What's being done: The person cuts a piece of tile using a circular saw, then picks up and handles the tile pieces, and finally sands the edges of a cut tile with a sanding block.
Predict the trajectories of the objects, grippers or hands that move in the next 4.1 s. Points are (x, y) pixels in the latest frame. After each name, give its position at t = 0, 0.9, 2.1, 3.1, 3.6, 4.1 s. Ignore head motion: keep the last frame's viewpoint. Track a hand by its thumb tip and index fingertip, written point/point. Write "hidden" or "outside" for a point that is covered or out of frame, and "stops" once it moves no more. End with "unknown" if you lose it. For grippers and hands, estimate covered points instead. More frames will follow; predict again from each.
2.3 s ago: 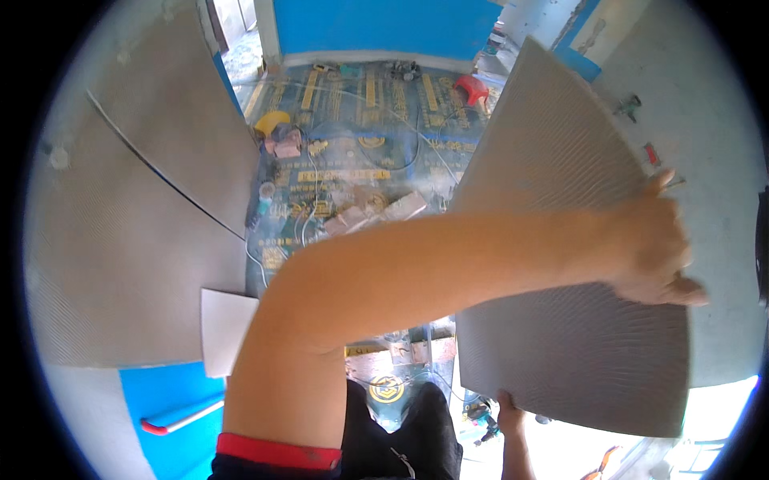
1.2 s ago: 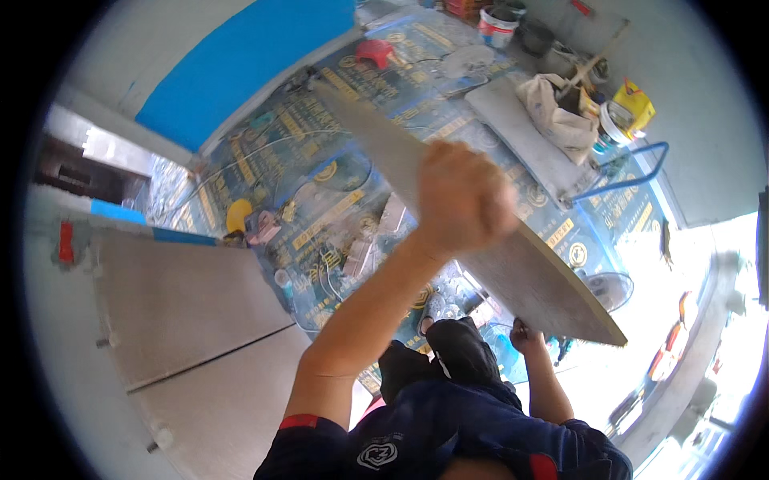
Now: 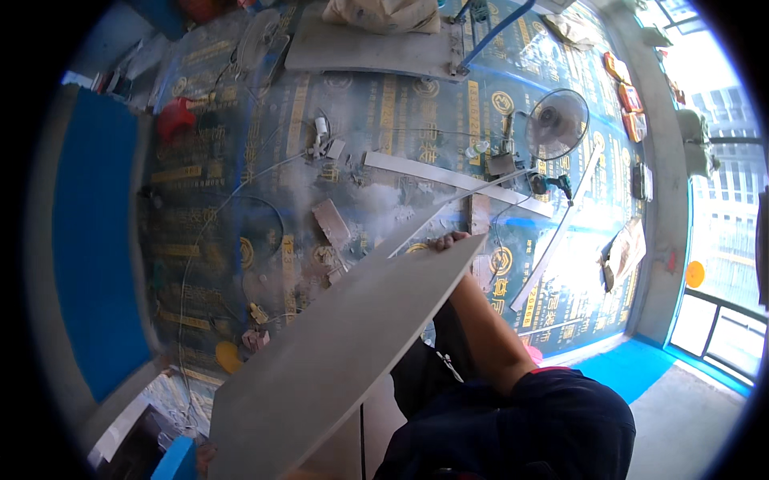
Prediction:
large gray notched tile: (342, 342) (369, 306) (371, 278) (403, 245) (384, 260) (402, 238)
handheld circular saw with blue handle: (505, 164) (505, 164) (505, 164) (505, 164) (505, 168) (524, 177)
left hand: (235, 397)/(237, 402) (273, 354)/(272, 354) (256, 339)/(253, 337) (341, 224)/(326, 226) (309, 222)/(282, 222) (381, 182)/(351, 182)
right hand: (463, 231)/(454, 241) (487, 239)/(482, 248) (450, 221)/(445, 227) (526, 202)/(522, 203) (517, 152)/(514, 156) (542, 169)/(538, 168)

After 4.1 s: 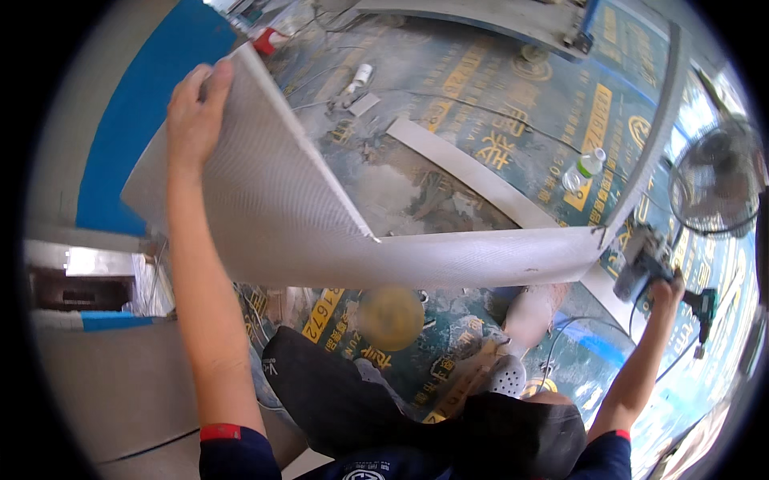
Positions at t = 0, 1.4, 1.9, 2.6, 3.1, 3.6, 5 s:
large gray notched tile: (300, 234) hidden (291, 229) (289, 229) (294, 226) (289, 228) (288, 223)
handheld circular saw with blue handle: (645, 264) (403, 323) (382, 297) (382, 286) stops
right hand: (673, 265)/(669, 261) (446, 389)/(450, 371) (404, 358)/(417, 332) (392, 347)/(407, 321) stops

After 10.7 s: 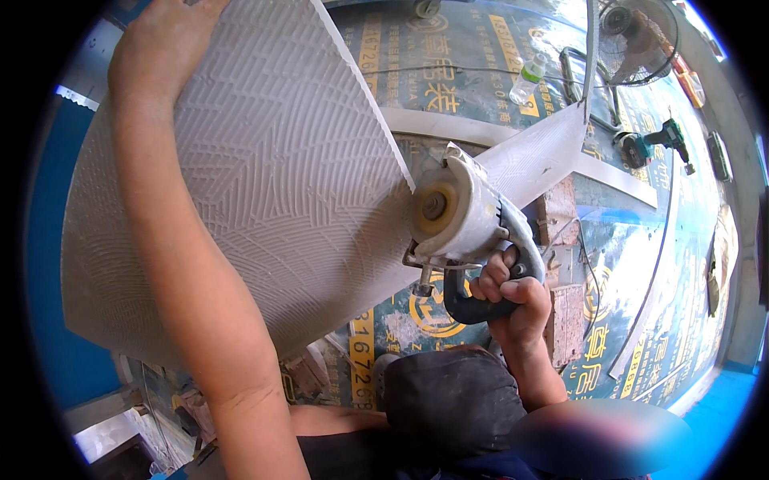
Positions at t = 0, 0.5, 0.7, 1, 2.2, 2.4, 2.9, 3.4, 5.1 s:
handheld circular saw with blue handle: (466, 229) (470, 231) (466, 229) (467, 231) (470, 228) (471, 229) (469, 228) (473, 227) (666, 261)
right hand: (513, 289)/(509, 262) (512, 289)/(509, 263) (510, 288)/(506, 261) (511, 288)/(508, 262) (514, 285)/(511, 263) (515, 283)/(512, 261) (513, 284)/(508, 259) (515, 284)/(511, 260) (704, 292)/(700, 272)

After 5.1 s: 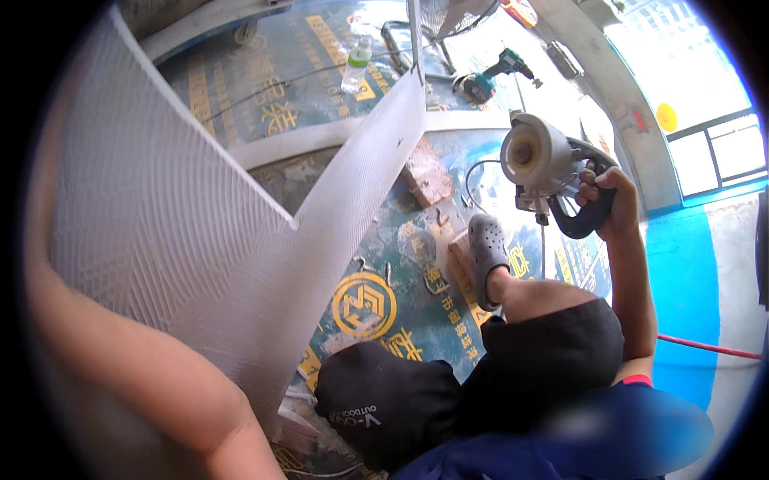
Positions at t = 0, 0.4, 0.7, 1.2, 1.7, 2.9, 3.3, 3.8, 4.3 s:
large gray notched tile: hidden (244, 298) (234, 332) (232, 349) (232, 319) (240, 321) (235, 324) stops
handheld circular saw with blue handle: (550, 170) (498, 166) (487, 134) (470, 110) (458, 100) (451, 100) stops
right hand: (599, 178)/(587, 164) (535, 157)/(515, 148) (517, 135)/(502, 128) (508, 132)/(495, 124) (497, 128)/(484, 119) (492, 128)/(480, 119) stops

